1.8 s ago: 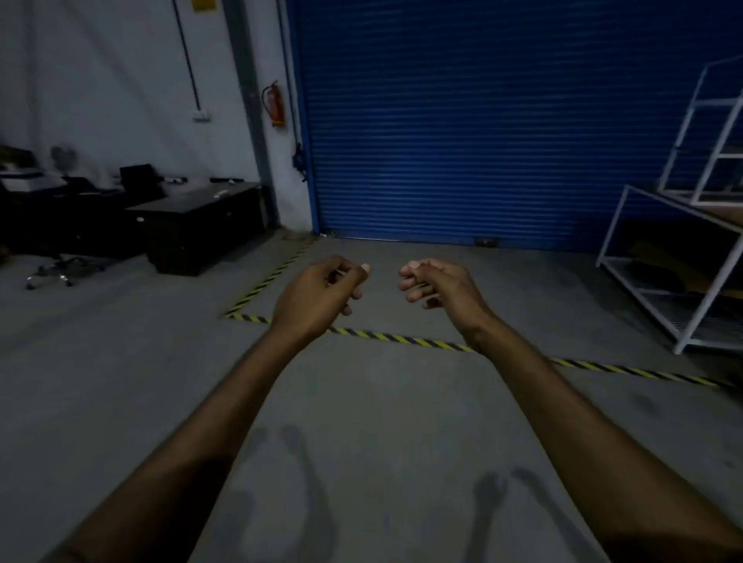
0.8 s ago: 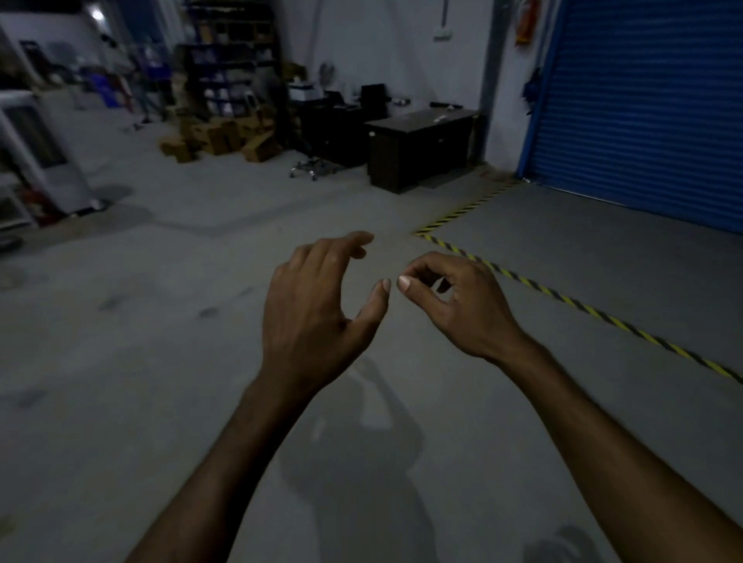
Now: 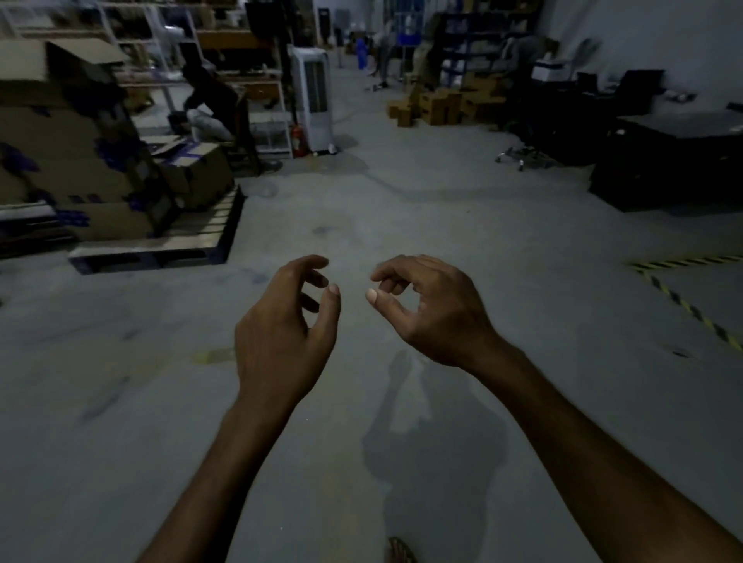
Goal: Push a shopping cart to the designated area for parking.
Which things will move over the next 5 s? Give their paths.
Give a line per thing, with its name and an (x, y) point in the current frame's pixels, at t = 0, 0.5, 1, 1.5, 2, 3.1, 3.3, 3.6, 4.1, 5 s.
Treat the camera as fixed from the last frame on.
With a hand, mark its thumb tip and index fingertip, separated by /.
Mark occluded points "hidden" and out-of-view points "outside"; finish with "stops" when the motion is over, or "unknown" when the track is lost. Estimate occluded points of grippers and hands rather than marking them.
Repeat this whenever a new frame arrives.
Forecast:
left hand: (334, 284)/(323, 259) (256, 240)/(239, 222) (125, 206)/(95, 167) outside outside outside outside outside outside outside
right hand: (373, 290)/(378, 280) (271, 215)/(274, 208) (142, 220)/(148, 211) outside outside outside outside outside outside outside

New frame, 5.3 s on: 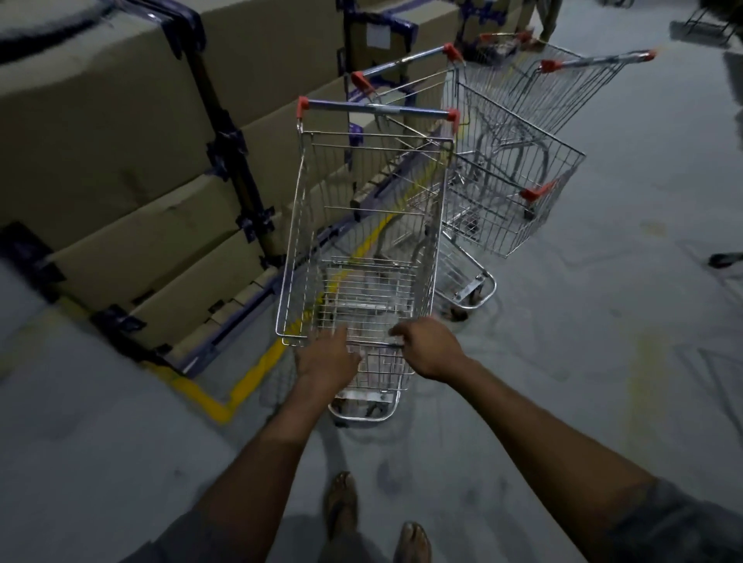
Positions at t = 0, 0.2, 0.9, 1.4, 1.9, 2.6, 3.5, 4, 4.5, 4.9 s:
metal shopping cart with red corners: (366, 261) (366, 269) (371, 304) (353, 347) (355, 379) (312, 472) outside outside outside outside
left hand: (360, 354)/(340, 329) (376, 377)/(348, 357) (393, 441)/(375, 439) (328, 517)/(314, 478) (367, 519)/(371, 504) outside outside outside outside outside
right hand: (400, 345)/(396, 336) (415, 357)/(412, 346) (433, 437)/(390, 395) (409, 467)/(386, 421) (487, 444)/(456, 415) outside outside outside outside outside

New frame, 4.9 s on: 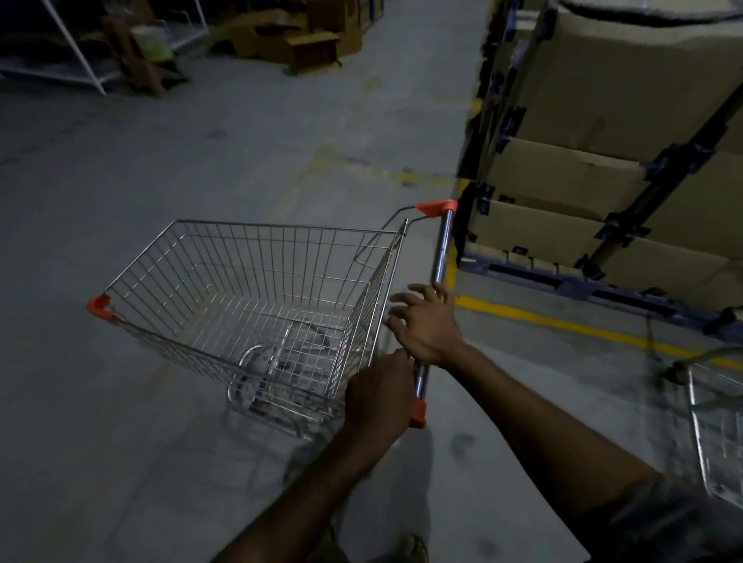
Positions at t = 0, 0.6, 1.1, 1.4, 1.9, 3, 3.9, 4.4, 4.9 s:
metal shopping cart with red corners: (273, 323) (160, 328) (60, 333) (3, 337) outside outside outside outside outside
left hand: (413, 364)/(407, 359) (329, 377)/(320, 326) (217, 377)/(204, 311) (157, 365)/(138, 317) (91, 363)/(65, 327) (31, 301)/(17, 308) outside outside outside
right hand: (390, 317)/(389, 321) (310, 285)/(323, 294) (195, 295)/(239, 299) (130, 297)/(184, 302) (61, 305)/(125, 306) (5, 251)/(78, 259) outside outside outside

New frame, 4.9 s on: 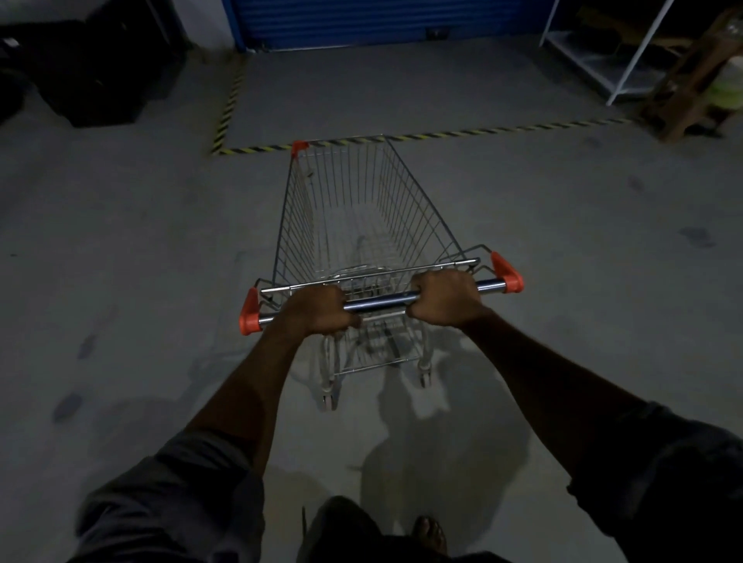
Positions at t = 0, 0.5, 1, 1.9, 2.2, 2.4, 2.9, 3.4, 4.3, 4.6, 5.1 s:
metal shopping cart with red corners: (358, 232) (332, 185) (305, 157) (268, 109) (259, 97) (257, 89) (246, 70) (241, 53) (238, 24) (238, 19) (240, 8)
left hand: (360, 320)/(341, 322) (322, 231)/(310, 234) (284, 187)/(276, 176) (244, 107)/(235, 108) (227, 91)/(223, 93) (223, 83)/(220, 84) (210, 59)/(209, 55) (206, 33)/(204, 38) (194, 7)/(190, 9) (197, 5)/(192, 1) (195, 1)/outside
right hand: (410, 302)/(419, 291) (372, 215)/(382, 212) (341, 160)/(343, 160) (284, 106)/(288, 103) (263, 87)/(266, 84) (254, 76)/(257, 73) (236, 59)/(242, 53) (231, 34)/(236, 33) (209, 3)/(217, 4) outside outside

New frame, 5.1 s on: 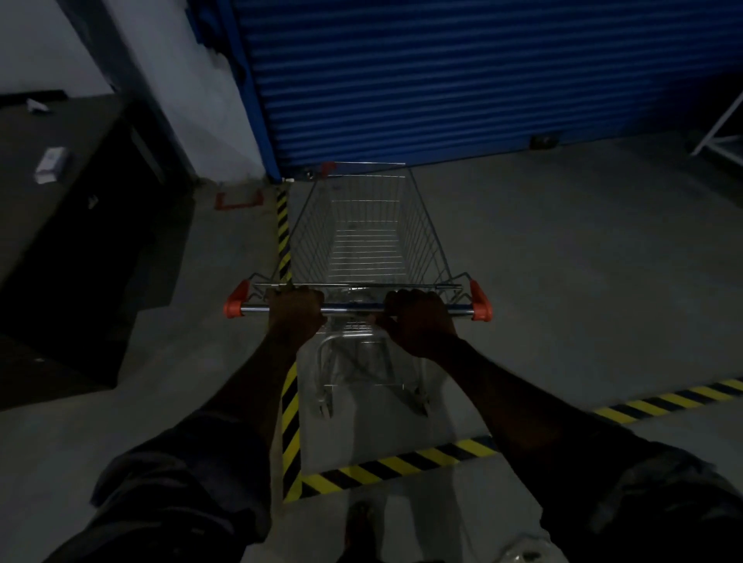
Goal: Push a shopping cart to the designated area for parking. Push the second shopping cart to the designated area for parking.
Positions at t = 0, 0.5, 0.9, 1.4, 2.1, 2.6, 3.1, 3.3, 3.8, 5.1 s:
metal shopping cart with red corners: (366, 244) (360, 217) (357, 216) (355, 218) (362, 263) (362, 263) (362, 263) (362, 263) (362, 263) hidden
left hand: (313, 342)/(305, 322) (298, 269)/(297, 257) (304, 285)/(304, 242) (305, 296)/(295, 247) (337, 370)/(318, 321) outside outside unknown
right hand: (376, 316)/(393, 307) (345, 265)/(363, 261) (347, 261)/(365, 251) (375, 287)/(386, 245) (410, 351)/(411, 328) outside/(274, 545) outside unknown

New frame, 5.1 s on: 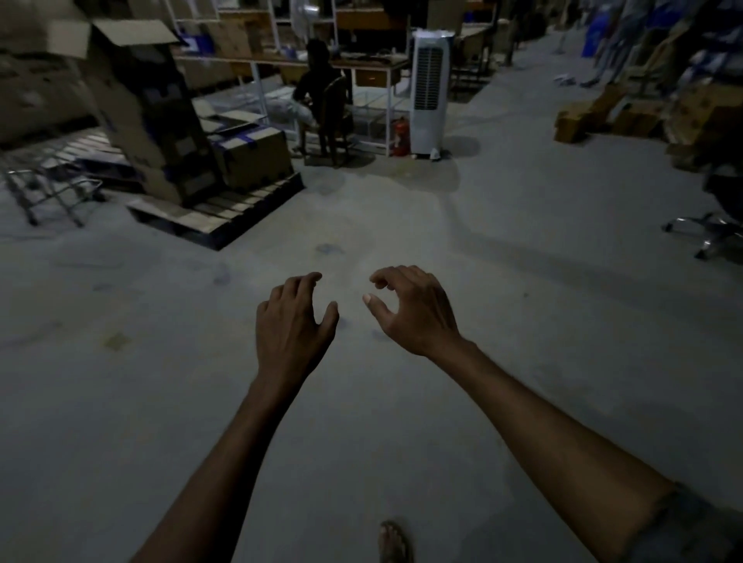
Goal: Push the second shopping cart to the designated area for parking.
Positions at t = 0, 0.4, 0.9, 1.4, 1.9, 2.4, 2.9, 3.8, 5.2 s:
left hand: (329, 303)/(311, 275) (228, 276)/(204, 243) (91, 270)/(56, 242) outside outside outside outside outside outside
right hand: (366, 295)/(372, 282) (263, 263)/(260, 240) (126, 260)/(120, 233) outside outside outside outside outside outside

